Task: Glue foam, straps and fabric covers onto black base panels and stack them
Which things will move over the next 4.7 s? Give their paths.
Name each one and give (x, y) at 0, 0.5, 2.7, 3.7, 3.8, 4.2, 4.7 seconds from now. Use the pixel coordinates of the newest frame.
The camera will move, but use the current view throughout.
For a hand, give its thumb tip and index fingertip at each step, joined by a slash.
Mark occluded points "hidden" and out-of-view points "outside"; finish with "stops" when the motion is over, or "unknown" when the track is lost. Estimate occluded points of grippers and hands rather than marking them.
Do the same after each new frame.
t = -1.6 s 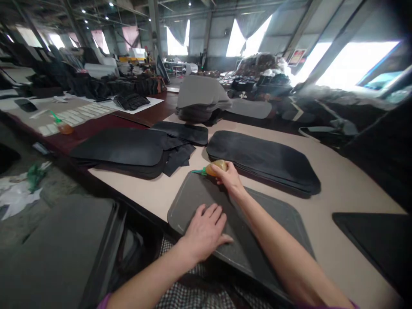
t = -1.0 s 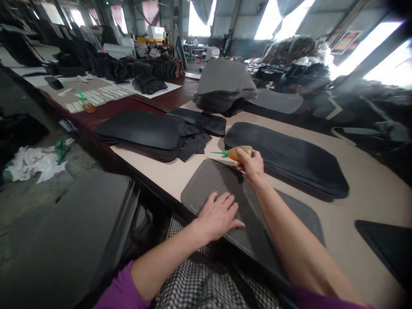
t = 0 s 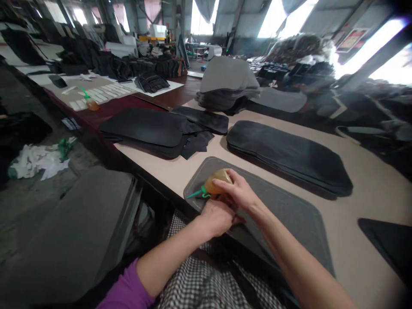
amber glue bottle with green nozzle: (216, 182) (218, 181) (372, 197) stops
black strap: hidden hidden hidden (314, 263) (312, 258) (297, 241) (293, 233)
left hand: (246, 220)/(237, 202) (246, 220)/(239, 203) (195, 145)/(195, 147) (311, 232)/(286, 227) (309, 223)/(285, 220) (288, 191)/(282, 191) (285, 189)/(280, 187)
right hand: (213, 181)/(217, 176) (222, 178)/(222, 174) unknown

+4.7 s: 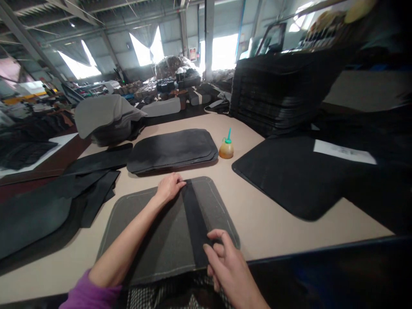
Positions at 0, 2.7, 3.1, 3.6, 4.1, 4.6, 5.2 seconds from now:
black strap: hidden hidden outside (98, 260) (110, 236) (105, 240) (93, 255)
left hand: (184, 182)/(181, 182) outside (93, 270)/(112, 262) (126, 204)/(127, 207) (140, 191)/(140, 192) (141, 191)/(143, 191) (138, 206)/(139, 201)
right hand: (205, 240)/(207, 238) (120, 258)/(116, 263) (106, 283)/(104, 293) (130, 267)/(140, 243) (123, 257)/(131, 249) (121, 261)/(130, 254) (124, 271)/(123, 273)

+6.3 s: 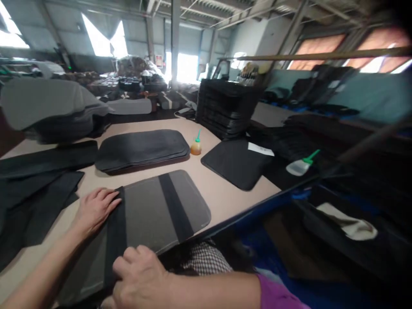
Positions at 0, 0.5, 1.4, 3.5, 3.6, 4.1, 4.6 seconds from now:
black strap: (116, 233) (148, 211) (148, 211) hidden hidden hidden hidden
black fabric cover with printed lettering: (237, 161) (237, 161) (234, 168) (151, 211) (151, 212) (154, 211) (154, 211)
left hand: (117, 200)/(118, 193) (139, 192)/(141, 182) (228, 190)/(219, 185) (80, 236)/(72, 240) (81, 239)/(72, 244) (84, 241)/(74, 243) (86, 241)/(77, 243)
right hand: (102, 305)/(122, 290) (238, 186)/(237, 179) (243, 189)/(242, 191) (188, 198)/(192, 182) (189, 198)/(192, 183) stops

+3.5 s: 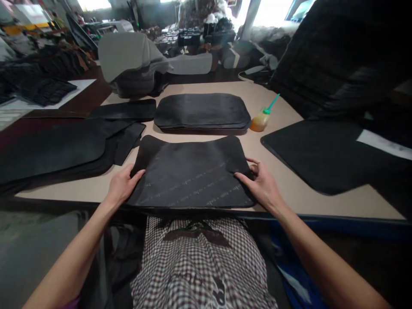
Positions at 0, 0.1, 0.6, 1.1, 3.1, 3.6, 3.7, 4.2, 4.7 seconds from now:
black fabric cover with printed lettering: (191, 173) (191, 174) (193, 175) (194, 174) (200, 177) (200, 177) (199, 178) (196, 177) (190, 180)
left hand: (144, 171)/(138, 171) (144, 173)/(138, 174) (145, 175)/(139, 174) (147, 175)/(141, 174) (144, 174)/(140, 169) (145, 175)/(140, 169) (145, 175)/(141, 170) (146, 176)/(150, 167) (152, 160)/(152, 148)

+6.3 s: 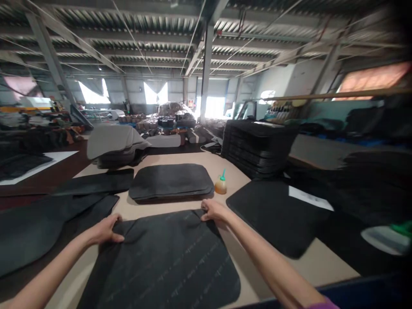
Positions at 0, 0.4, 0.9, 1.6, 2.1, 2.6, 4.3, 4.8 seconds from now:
black fabric cover with printed lettering: (164, 260) (164, 263) (173, 250) (172, 183) stops
black base panel: (29, 232) (29, 232) (29, 232) (29, 232) (29, 232) outside (168, 281) (166, 265)
left hand: (122, 237)/(122, 226) (115, 238)/(114, 237) (107, 235)/(114, 232) (102, 189)/(100, 187) (68, 208)/(58, 201) (47, 233)/(47, 233) (88, 290)/(88, 278) (171, 300)/(178, 260)
right hand: (201, 215)/(203, 209) (205, 217)/(204, 219) (219, 221)/(213, 214) (191, 221)/(188, 214) unknown

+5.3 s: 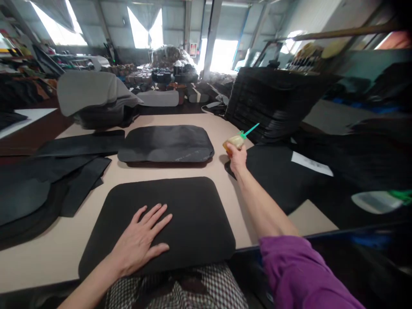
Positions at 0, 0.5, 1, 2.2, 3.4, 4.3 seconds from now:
amber glue bottle with green nozzle: (234, 143) (212, 182) (129, 219) (135, 182) (241, 181) (239, 238)
left hand: (166, 245)/(173, 216) (166, 248)/(170, 216) (166, 262)/(165, 228) (159, 261)/(162, 224) (168, 253)/(172, 225) (140, 238)/(152, 215)
right hand: (227, 142)/(231, 139) (210, 186)/(209, 171) (101, 246)/(112, 212) (113, 192)/(119, 176) (233, 185)/(241, 174) (235, 250)/(236, 229)

